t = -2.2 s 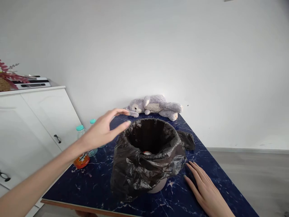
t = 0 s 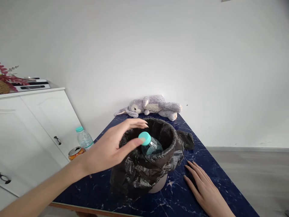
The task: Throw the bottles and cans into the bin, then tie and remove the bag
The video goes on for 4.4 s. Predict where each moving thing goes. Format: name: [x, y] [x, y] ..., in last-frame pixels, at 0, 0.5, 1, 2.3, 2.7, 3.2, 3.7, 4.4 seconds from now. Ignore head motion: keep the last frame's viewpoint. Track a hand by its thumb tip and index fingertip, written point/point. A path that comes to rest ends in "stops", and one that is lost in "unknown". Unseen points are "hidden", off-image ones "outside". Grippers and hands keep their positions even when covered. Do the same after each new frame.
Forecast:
clear plastic bottle with teal cap: [153, 145] [144, 149] stops
orange soda can: [77, 154] [77, 154] [75, 163] [157, 143] stops
clear plastic bottle with teal cap: [85, 140] [85, 140] [85, 140] [85, 140] [90, 144] [113, 105] [148, 132] [153, 133]
left hand: [143, 140]/[148, 125] [75, 128]/[70, 122] [87, 159]/[77, 159] [90, 125]/[85, 118] [90, 133]/[90, 128] [96, 104]/[88, 89] [159, 123]/[166, 115] [115, 145]/[121, 148]
right hand: [186, 181]/[184, 165] [186, 182]/[184, 167] [187, 184]/[184, 167] [185, 181]/[183, 166] [185, 182]/[183, 166] [185, 181]/[183, 166] [186, 181]/[184, 166] [186, 173]/[182, 163]

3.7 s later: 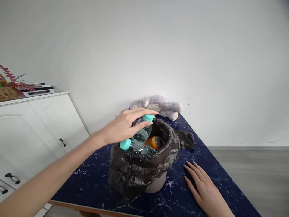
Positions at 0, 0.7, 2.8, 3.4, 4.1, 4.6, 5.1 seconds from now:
clear plastic bottle with teal cap: [142, 132] [154, 136] stops
black trash bag: [142, 163] [142, 163] [142, 125] [141, 119] [146, 141] [149, 152] [150, 150]
left hand: [151, 123]/[159, 116] [113, 145]/[119, 149] unknown
right hand: [185, 180]/[183, 166] [184, 172]/[181, 163] [202, 89]/[213, 75] [215, 75]/[234, 63] unknown

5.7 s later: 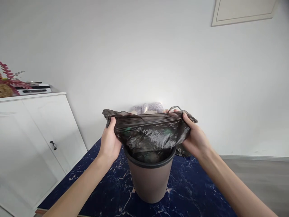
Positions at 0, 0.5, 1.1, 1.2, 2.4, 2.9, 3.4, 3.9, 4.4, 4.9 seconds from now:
black trash bag: [150, 136] [150, 142] [150, 139] [150, 139] [147, 142] [148, 146] [147, 152] [146, 145] [150, 144] [143, 149]
left hand: [116, 115]/[125, 114] [131, 111]/[130, 122] [105, 111]/[101, 117] [102, 112]/[99, 118] [133, 121]/[131, 128] [136, 117]/[136, 129] [141, 127]/[141, 120] [130, 114]/[130, 119] [142, 134]/[141, 139] [119, 121]/[124, 137]
right hand: [181, 112]/[176, 113] [170, 102]/[167, 112] [193, 103]/[197, 109] [196, 103]/[200, 110] [143, 103]/[143, 119] [133, 103]/[135, 113] [138, 129]/[138, 132] [139, 124]/[140, 133] [150, 105]/[149, 112] [123, 147]/[129, 137]

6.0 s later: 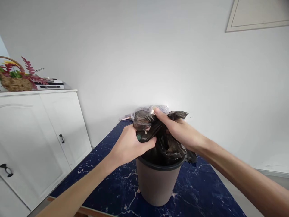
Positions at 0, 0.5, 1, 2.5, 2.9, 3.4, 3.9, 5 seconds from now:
black trash bag: [160, 142] [160, 145] [162, 146] [157, 148] [157, 148] [173, 119] [244, 139] [212, 176]
left hand: [156, 138]/[153, 133] [149, 129]/[154, 134] [153, 127]/[156, 132] [143, 122]/[141, 127] [124, 135]/[128, 138] [126, 171]/[127, 177] [127, 171]/[127, 177] [125, 165]/[123, 162]
right hand: [152, 112]/[146, 120] [159, 130]/[158, 135] [168, 122]/[167, 125] [171, 148]/[169, 139] [158, 137]/[159, 141] [191, 84]/[186, 92] [266, 120]/[268, 122] [231, 174]/[228, 173]

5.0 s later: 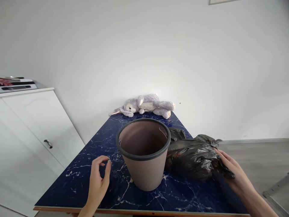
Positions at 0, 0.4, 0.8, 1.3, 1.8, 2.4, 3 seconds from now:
mauve plastic waste bin: [144, 155] [146, 154] [136, 147] [121, 136] stops
spare black trash bag: [177, 134] [177, 134] [177, 134] [177, 134] [161, 136] [121, 181] [142, 183]
left hand: [111, 162]/[110, 159] [144, 165]/[138, 150] [137, 153]/[132, 147] [127, 159]/[127, 150] [123, 180]/[126, 183] [130, 177]/[127, 156] [121, 171]/[123, 171]
right hand: [212, 151]/[210, 150] [233, 156]/[228, 155] unknown

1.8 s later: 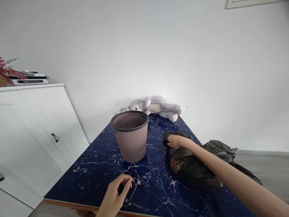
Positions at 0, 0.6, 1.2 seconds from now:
spare black trash bag: [176, 139] [161, 182] [181, 188]
left hand: [133, 180]/[134, 182] [142, 177]/[137, 155] [135, 170]/[134, 171]
right hand: [163, 146]/[164, 144] [193, 167]/[176, 159] [194, 173]/[186, 154]

